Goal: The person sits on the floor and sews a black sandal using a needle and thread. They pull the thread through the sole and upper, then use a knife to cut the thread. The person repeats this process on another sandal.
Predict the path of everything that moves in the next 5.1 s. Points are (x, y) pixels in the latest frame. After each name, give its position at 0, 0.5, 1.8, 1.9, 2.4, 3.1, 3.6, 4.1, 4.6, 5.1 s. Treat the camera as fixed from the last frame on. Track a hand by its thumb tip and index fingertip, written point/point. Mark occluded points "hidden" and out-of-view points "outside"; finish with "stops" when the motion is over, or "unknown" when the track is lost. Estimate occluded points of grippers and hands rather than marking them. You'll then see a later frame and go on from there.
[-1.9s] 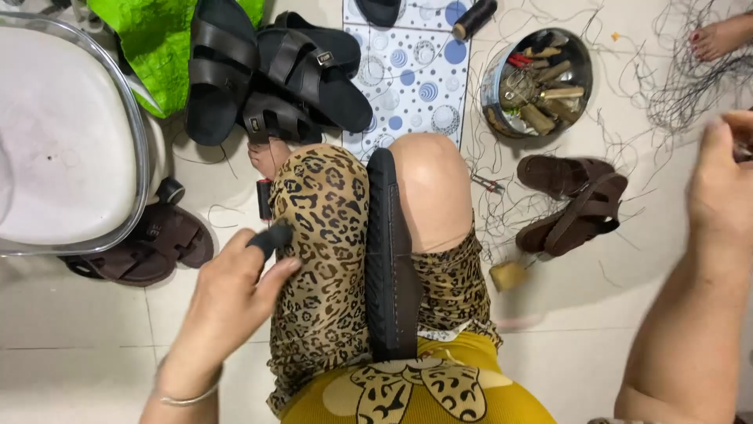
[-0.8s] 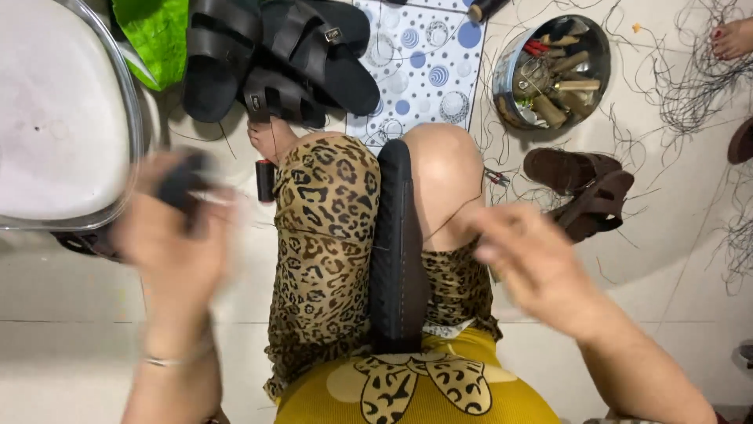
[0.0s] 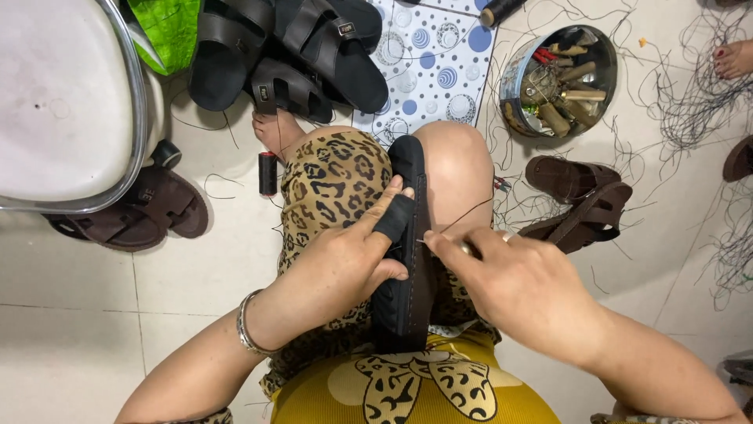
wooden-handled sewing awl: (464, 247) (450, 246) (748, 227) (716, 243) (725, 202) (584, 222) (480, 237) (459, 249) (428, 245) (446, 240)
black sewing thread: (461, 216) (480, 223) (444, 231) (447, 223) (465, 235) (482, 214) (474, 226) (474, 226) (438, 240) (397, 255)
left hand: (399, 271)/(376, 244) (359, 308)/(389, 287) (193, 183)/(184, 157) (219, 186)/(204, 176) (369, 278)/(332, 300) (392, 281)/(360, 301) (345, 233)/(322, 185) (400, 277)/(388, 209) (410, 274)/(383, 224) (382, 281)/(392, 277)
right hand: (473, 267)/(439, 230) (449, 250)/(447, 216) (730, 186)/(720, 186) outside/(744, 191) outside (490, 242)/(482, 267) (479, 257)/(455, 234) (471, 269)/(435, 244) (434, 251)/(443, 240) (443, 249)/(439, 219)

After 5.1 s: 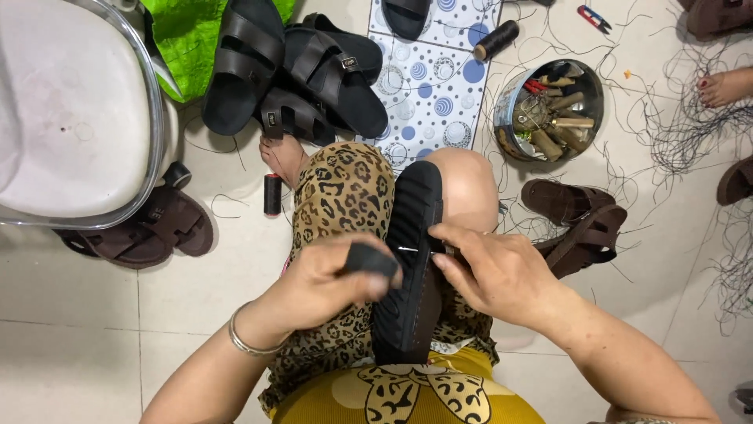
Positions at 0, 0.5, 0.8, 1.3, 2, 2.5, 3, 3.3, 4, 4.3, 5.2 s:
black-soled sandal with brown upper: (411, 261) (399, 263) (413, 259) (408, 257) (398, 247) (407, 260) (407, 260) (407, 260) (411, 257) stops
wooden-handled sewing awl: (445, 249) (586, 246) (521, 260) (433, 279) (495, 227) (550, 274) (571, 247) (585, 230) (471, 273) (440, 263) (585, 286)
black sewing thread: (398, 259) (456, 250) (464, 240) (465, 235) (451, 221) (469, 262) (460, 248) (465, 260) (478, 248) (478, 248) (465, 259)
left hand: (383, 285)/(394, 282) (380, 239)/(362, 217) (435, 313)/(392, 233) (426, 289)/(393, 272) (417, 277)/(381, 263) (391, 289)/(417, 289) (339, 73)/(361, 93) (231, 134)/(201, 121) (399, 284)/(406, 194) (410, 280)/(406, 199) (376, 261)/(374, 255)
right hand: (442, 258)/(438, 229) (574, 259)/(546, 225) (539, 259)/(529, 273) (443, 282)/(451, 286) (495, 201)/(489, 211) (530, 266)/(533, 225) (482, 272)/(469, 309) (565, 231)/(590, 185) (469, 291)/(437, 261) (464, 284)/(446, 259) (567, 300)/(542, 245)

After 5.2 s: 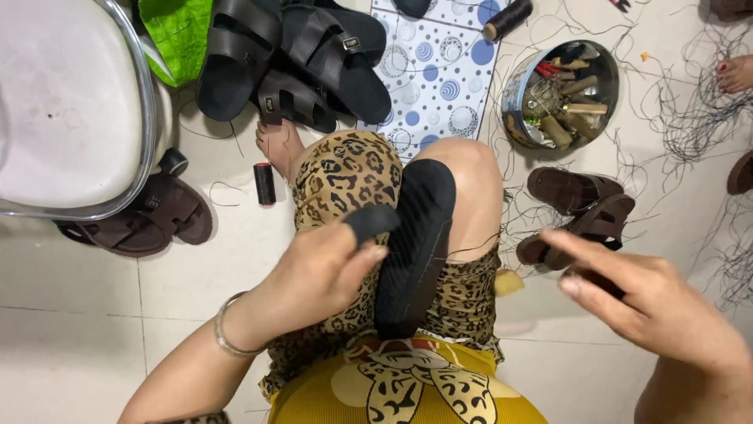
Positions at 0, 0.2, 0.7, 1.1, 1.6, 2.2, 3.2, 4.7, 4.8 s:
wooden-handled sewing awl: (594, 278) (512, 281) (508, 272) (493, 247) (524, 235) (562, 220) (437, 246) (553, 217) (682, 222)
black sewing thread: (471, 250) (459, 256) (453, 255) (461, 243) (461, 269) (469, 249) (486, 217) (468, 230) (472, 247)
left hand: (378, 252)/(376, 246) (347, 211)/(342, 182) (442, 306)/(435, 302) (405, 281)/(420, 246) (408, 214)/(414, 217) (234, 85)/(229, 114) (413, 267)/(426, 177) (386, 269)/(345, 287) (377, 290)/(352, 300)
right hand: (575, 291)/(551, 235) (481, 296)/(473, 276) (484, 283)/(478, 286) (480, 220)/(472, 228) (443, 297)/(440, 295) (528, 215)/(545, 174) (450, 258)/(452, 240) (529, 196)/(539, 194) (737, 168)/(746, 172)

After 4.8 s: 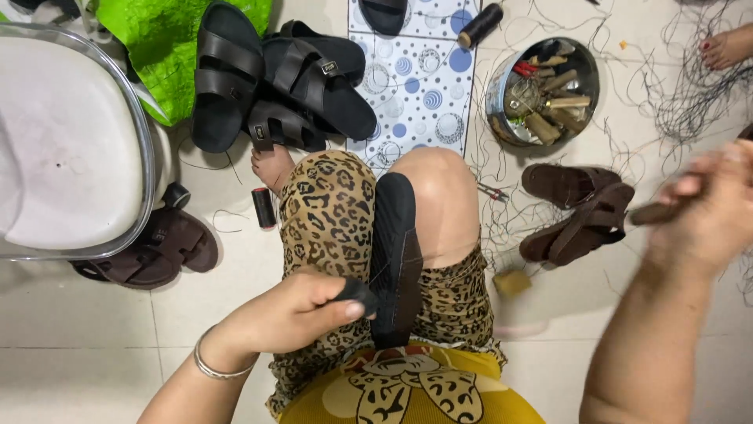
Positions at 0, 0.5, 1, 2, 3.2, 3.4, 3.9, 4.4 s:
wooden-handled sewing awl: (661, 210) (441, 302) (551, 204) (417, 246) (499, 272) (474, 275) (560, 237) (648, 197)
black sewing thread: (453, 253) (428, 280) (452, 238) (463, 219) (444, 235) (450, 234) (452, 236) (456, 243)
left hand: (360, 303)/(337, 315) (364, 83)/(369, 81) (219, 109)/(195, 131) (394, 266)/(396, 184) (446, 298)/(434, 295) (438, 312)/(429, 307) (380, 272)/(375, 249) (359, 296)/(334, 311)
right hand: (707, 152)/(717, 155) (450, 309)/(442, 309) (529, 216)/(538, 165) (443, 262)/(426, 237) (479, 283)/(478, 269) (471, 284)/(465, 243) (452, 312)/(449, 311) (689, 149)/(709, 141)

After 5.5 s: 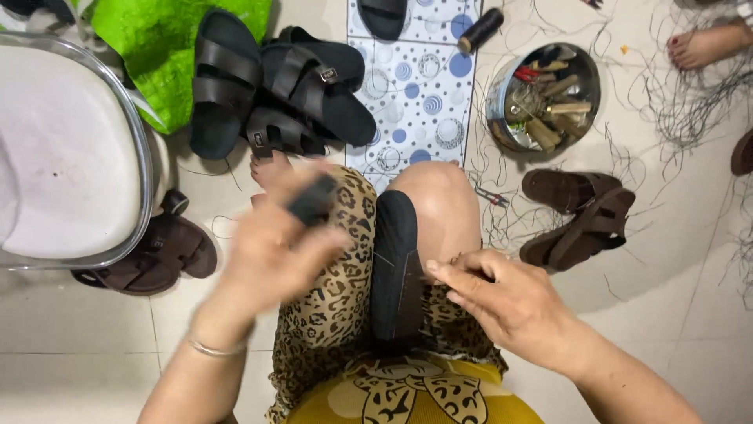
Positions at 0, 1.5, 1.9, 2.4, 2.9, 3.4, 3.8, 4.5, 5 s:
black-soled sandal with brown upper: (397, 271) (397, 271) (397, 271) (397, 271) (397, 271) (397, 271) (394, 285) (392, 284) (403, 285)
wooden-handled sewing awl: (468, 276) (549, 297) (489, 282) (675, 162) (491, 319) (474, 290) (462, 268) (406, 252) (439, 266)
black sewing thread: (456, 256) (450, 270) (432, 268) (446, 255) (427, 278) (445, 255) (464, 234) (461, 239) (459, 243)
left hand: (338, 225)/(325, 174) (341, 250)/(337, 242) (436, 331)/(427, 330) (364, 302)/(331, 326) (347, 110)/(373, 98) (288, 196)/(280, 144) (392, 292)/(375, 245) (403, 282)/(383, 239) (385, 278)/(374, 282)
right hand: (456, 288)/(434, 265) (529, 309)/(513, 273) (470, 285)/(454, 289) (646, 141)/(650, 137) (452, 316)/(445, 321) (484, 271)/(473, 234) (459, 285)/(425, 263) (427, 267)/(432, 253) (461, 277)/(454, 249)

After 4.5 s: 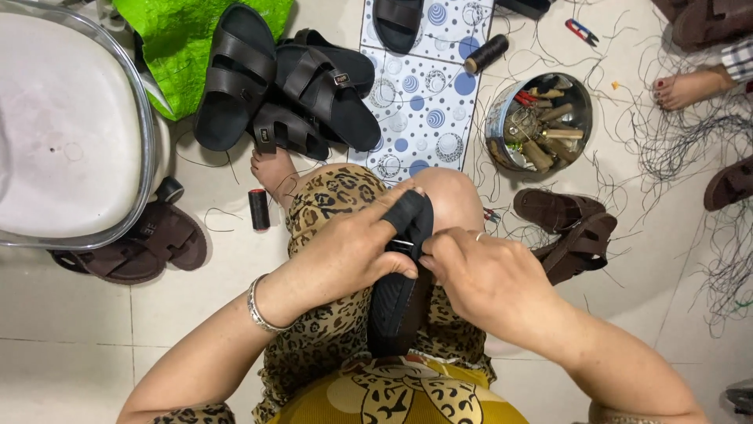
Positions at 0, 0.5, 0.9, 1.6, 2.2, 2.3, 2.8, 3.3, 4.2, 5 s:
wooden-handled sewing awl: (416, 246) (446, 263) (500, 297) (665, 199) (499, 280) (472, 279) (448, 275) (480, 246) (465, 253) (412, 248)
black sewing thread: (471, 236) (470, 238) (462, 250) (460, 251) (447, 235) (392, 188) (456, 214) (426, 233) hidden hidden
left hand: (412, 276)/(394, 233) (395, 269)/(385, 272) (350, 223)/(338, 171) (336, 275)/(349, 283) (384, 125)/(394, 104) (361, 109)/(385, 101) (331, 70)/(358, 89) (315, 52)/(331, 77) (397, 285)/(378, 247) (406, 277)/(393, 223)
right hand: (435, 262)/(442, 248) (467, 275)/(463, 246) (469, 309)/(465, 309) (635, 175)/(636, 178) (455, 271)/(463, 240) (433, 273)/(443, 223) (437, 248)/(431, 226) (453, 247)/(455, 254) (473, 274)/(435, 254) (436, 252)/(442, 241)

